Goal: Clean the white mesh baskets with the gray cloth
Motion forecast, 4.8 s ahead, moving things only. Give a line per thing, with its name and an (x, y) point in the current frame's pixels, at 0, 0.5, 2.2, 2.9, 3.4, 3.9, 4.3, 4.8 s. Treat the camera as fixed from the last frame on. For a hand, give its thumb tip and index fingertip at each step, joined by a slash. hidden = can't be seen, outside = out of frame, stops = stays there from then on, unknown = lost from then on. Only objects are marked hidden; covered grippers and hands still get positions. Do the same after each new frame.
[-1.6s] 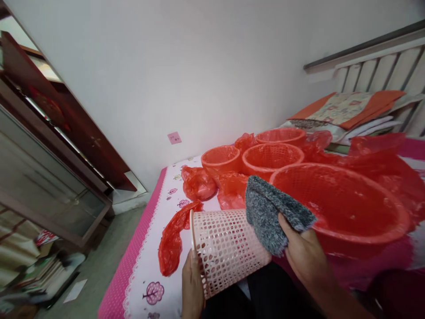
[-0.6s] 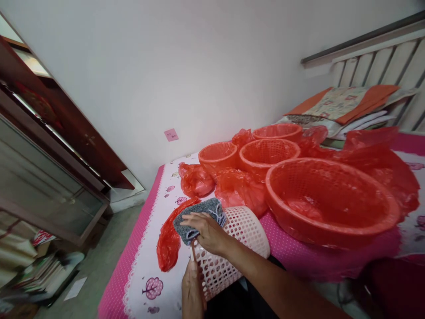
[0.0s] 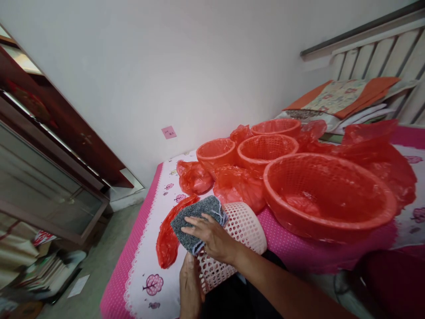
gray cloth: (198, 222) (201, 231) (244, 209) (247, 222) (232, 250) (223, 256) (220, 254) (238, 233)
left hand: (191, 251)/(199, 240) (193, 253)/(199, 244) (193, 255)/(205, 247) (188, 239)/(200, 236) (189, 235)/(202, 231) (189, 244)/(197, 241) (190, 252)/(199, 251) (195, 256)/(203, 249)
right hand: (198, 242)/(181, 230) (205, 252)/(186, 240) (236, 214)/(225, 203) (251, 238)/(234, 213) (235, 273)/(214, 251) (218, 270)/(198, 260) (212, 264)/(195, 254) (228, 248)/(216, 225)

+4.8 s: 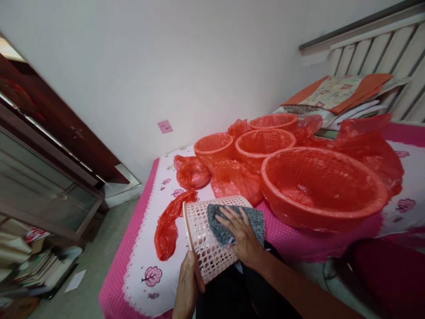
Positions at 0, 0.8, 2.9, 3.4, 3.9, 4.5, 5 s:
gray cloth: (236, 225) (247, 220) (223, 244) (218, 230) (220, 216) (242, 209) (243, 211)
right hand: (226, 239)/(215, 218) (247, 228)/(234, 212) (215, 258)/(197, 250) (202, 241)/(189, 229) (209, 223)/(194, 210) (230, 205)/(220, 196) (237, 207)/(235, 198)

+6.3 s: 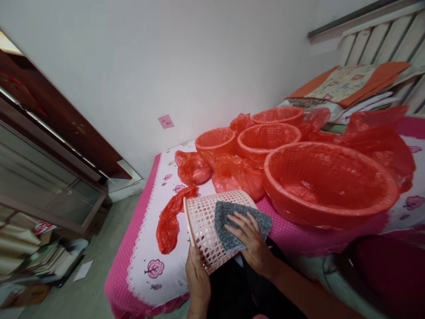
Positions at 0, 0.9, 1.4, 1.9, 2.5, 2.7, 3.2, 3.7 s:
gray cloth: (240, 225) (213, 226) (210, 213) (229, 205) (241, 207) (244, 209) (246, 210) (249, 214)
left hand: (194, 244)/(203, 236) (196, 252)/(205, 250) (194, 251)/(200, 244) unknown
right hand: (241, 240)/(224, 226) (206, 237)/(190, 225) (199, 220)/(187, 210) (216, 199)/(207, 196) (229, 200)/(221, 192) (233, 201)/(225, 193) (244, 207)/(236, 195) (251, 219)/(239, 207)

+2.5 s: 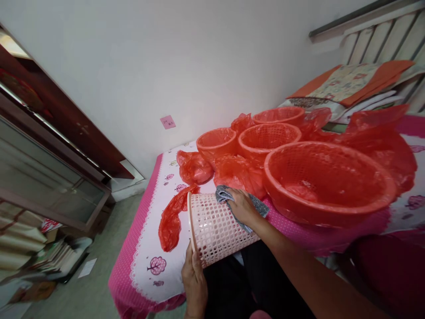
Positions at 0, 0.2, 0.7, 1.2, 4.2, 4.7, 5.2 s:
gray cloth: (241, 206) (245, 207) (246, 209) (249, 213) (230, 214) (248, 210) (254, 215)
left hand: (193, 252)/(194, 239) (194, 256)/(197, 245) (194, 257)/(194, 247) (188, 225)/(196, 235) (199, 245)/(206, 239) (196, 237)/(199, 230) unknown
right hand: (229, 199)/(221, 191) (233, 200)/(226, 192) (244, 206)/(237, 194) (251, 217)/(240, 206) (220, 205)/(209, 199) (243, 199)/(235, 193) (251, 205)/(242, 196)

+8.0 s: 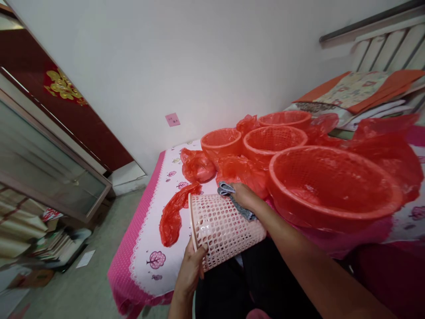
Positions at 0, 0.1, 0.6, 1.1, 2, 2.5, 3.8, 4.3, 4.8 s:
white mesh basket: (225, 229) (226, 229) (226, 230) (224, 230) (225, 231) (219, 229) hidden (233, 236) (235, 238)
gray cloth: hidden (240, 198) (244, 202) (241, 207) (213, 211) (253, 207) (281, 209) (213, 178) (217, 189)
left hand: (208, 241)/(204, 224) (209, 241)/(205, 224) (206, 221)/(206, 217) (203, 232)/(201, 219) (205, 239)/(204, 227) (202, 237)/(204, 228) unknown

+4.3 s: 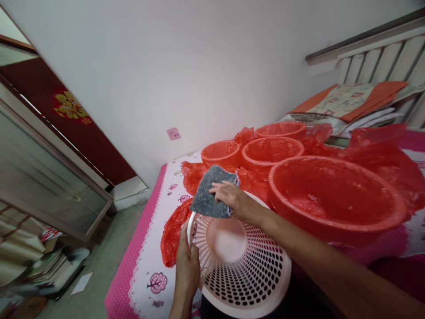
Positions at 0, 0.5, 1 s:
white mesh basket: (238, 254) (239, 256) (249, 263)
gray cloth: (214, 192) (219, 203) (235, 200)
left hand: (195, 243)/(189, 219) (198, 245)/(193, 217) (207, 252)/(200, 222)
right hand: (225, 199)/(218, 203) (240, 201)/(226, 206) (215, 208)/(210, 207)

